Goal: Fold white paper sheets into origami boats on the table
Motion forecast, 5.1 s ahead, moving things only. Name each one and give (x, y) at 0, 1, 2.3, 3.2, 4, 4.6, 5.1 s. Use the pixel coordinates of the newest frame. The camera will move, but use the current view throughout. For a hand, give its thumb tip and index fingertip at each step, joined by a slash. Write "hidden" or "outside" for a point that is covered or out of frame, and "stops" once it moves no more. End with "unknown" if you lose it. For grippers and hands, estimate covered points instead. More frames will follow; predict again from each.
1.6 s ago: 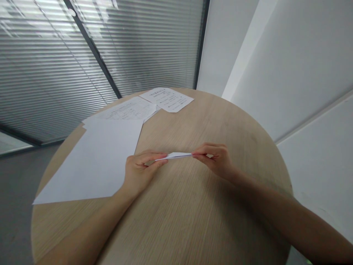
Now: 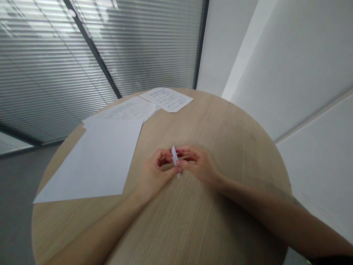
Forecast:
folded white paper boat: (175, 158) (179, 164) (180, 166) stops
left hand: (181, 167)/(173, 159) (175, 164)/(177, 157) (173, 169)/(177, 165) (182, 176)/(179, 172) (177, 168)/(171, 171) (177, 167)/(169, 171) (174, 173)/(172, 175)
right hand: (176, 164)/(174, 153) (185, 162)/(176, 156) (187, 166)/(182, 166) (183, 175)/(186, 171) (182, 164)/(185, 166) (184, 168)/(186, 167) (186, 173)/(190, 174)

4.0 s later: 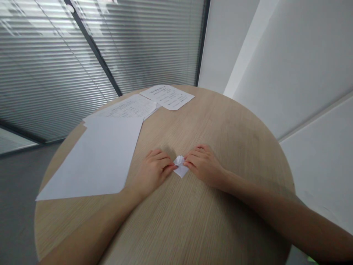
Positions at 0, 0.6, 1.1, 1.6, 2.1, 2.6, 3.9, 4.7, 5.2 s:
left hand: (177, 166)/(172, 169) (177, 166)/(170, 170) (174, 172)/(173, 174) (178, 168)/(169, 175) (176, 163)/(170, 168) (178, 166)/(172, 164) (176, 162)/(175, 164) (177, 163)/(174, 150) (175, 163)/(175, 159)
right hand: (183, 163)/(185, 165) (184, 166)/(187, 166) (187, 172)/(190, 172) (186, 167)/(194, 170) (186, 161)/(190, 167) (184, 166)/(188, 167) (181, 164)/(187, 162) (183, 163)/(179, 161) (181, 165)/(175, 163)

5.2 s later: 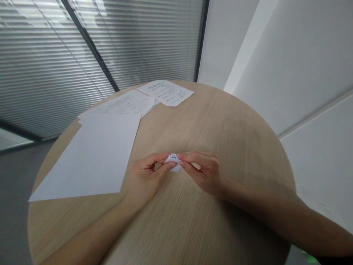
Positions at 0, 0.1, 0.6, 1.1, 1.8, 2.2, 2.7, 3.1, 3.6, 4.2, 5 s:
folded white paper boat: (174, 162) (174, 163) (178, 165) (178, 169) (176, 168) (176, 163) (177, 162) (176, 158) (176, 157) (178, 160) (179, 166)
left hand: (174, 162)/(174, 157) (175, 163)/(175, 158) (178, 166)/(180, 161) (180, 166)/(180, 164) (178, 163)/(173, 167) (176, 164)/(177, 166) (172, 177)/(170, 149) (174, 158)/(174, 158) (175, 160)/(175, 159) (178, 161)/(176, 160) (178, 162)/(176, 163)
right hand: (181, 164)/(174, 162) (182, 163)/(177, 163) (182, 165)/(179, 167) (183, 164)/(183, 171) (179, 166)/(173, 167) (178, 168)/(182, 166) (192, 169)/(184, 173) (188, 162)/(183, 166) (178, 160)/(177, 156) (179, 161)/(181, 161) (179, 163)/(182, 162)

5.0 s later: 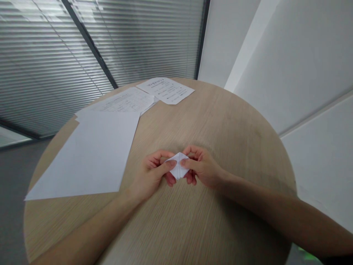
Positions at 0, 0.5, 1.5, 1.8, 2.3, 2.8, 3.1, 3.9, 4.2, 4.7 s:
folded white paper boat: (179, 165) (178, 164) (179, 156) (177, 156) (176, 156) (178, 156) (178, 157) (179, 162) (178, 164) (179, 167)
left hand: (178, 161)/(176, 162) (177, 162)/(176, 162) (176, 162)/(176, 164) (176, 160)/(171, 161) (180, 164)/(173, 148) (178, 163)/(176, 149) (178, 162)/(179, 154) (171, 158)/(172, 160) (171, 160)/(170, 162) (170, 167)/(170, 169)
right hand: (178, 162)/(182, 161) (181, 161)/(185, 159) (181, 165)/(183, 161) (179, 162)/(187, 160) (183, 162)/(190, 162) (184, 164)/(192, 168) (183, 164)/(193, 170) (185, 159)/(183, 158) (184, 159)/(184, 163) (188, 164)/(186, 169)

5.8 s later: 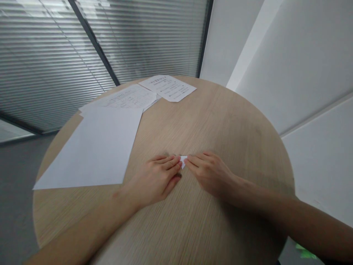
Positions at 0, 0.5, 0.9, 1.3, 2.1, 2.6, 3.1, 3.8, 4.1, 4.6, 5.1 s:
folded white paper boat: (183, 161) (181, 161) (180, 161) (177, 158) (176, 149) (177, 145) (178, 146) (184, 146) (180, 144) (181, 144) (181, 149)
left hand: (179, 178)/(185, 167) (180, 167)/(182, 160) (177, 163)/(179, 161) (173, 157)/(178, 158) (156, 147)/(157, 148) (154, 143)/(154, 146) (158, 146)/(158, 146) (164, 150)/(168, 146) (165, 149)/(166, 151) (162, 148)/(162, 151) (166, 154)/(167, 141)
right hand: (192, 168)/(188, 171) (181, 165)/(183, 161) (182, 162)/(181, 156) (182, 158)/(182, 160) (193, 147)/(195, 151) (197, 141)/(199, 144) (196, 144)/(198, 146) (199, 141)/(197, 141) (194, 147)/(195, 145) (197, 144)/(200, 145) (195, 148)/(196, 148)

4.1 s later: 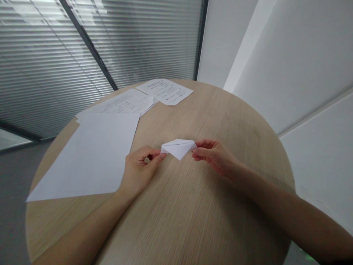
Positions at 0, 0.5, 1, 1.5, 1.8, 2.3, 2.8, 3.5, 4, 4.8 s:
folded white paper boat: (179, 148) (179, 148) (179, 154) (177, 158) (176, 163) (178, 164) (182, 159) (181, 160) (180, 150) (178, 154)
left hand: (163, 154)/(164, 155) (160, 153)/(160, 156) (164, 159)/(165, 146) (173, 164)/(175, 156) (176, 165)/(178, 164) (174, 167)/(176, 164) (164, 163)/(169, 165) (165, 163)/(171, 164) (164, 158)/(160, 145) (165, 157)/(167, 150)
right hand: (192, 151)/(193, 149) (196, 148)/(198, 148) (193, 152)/(194, 152) (187, 166)/(181, 148) (180, 167)/(177, 165) (181, 171)/(178, 161) (198, 154)/(192, 156) (196, 157)/(189, 158) (195, 154)/(194, 144) (193, 151)/(191, 154)

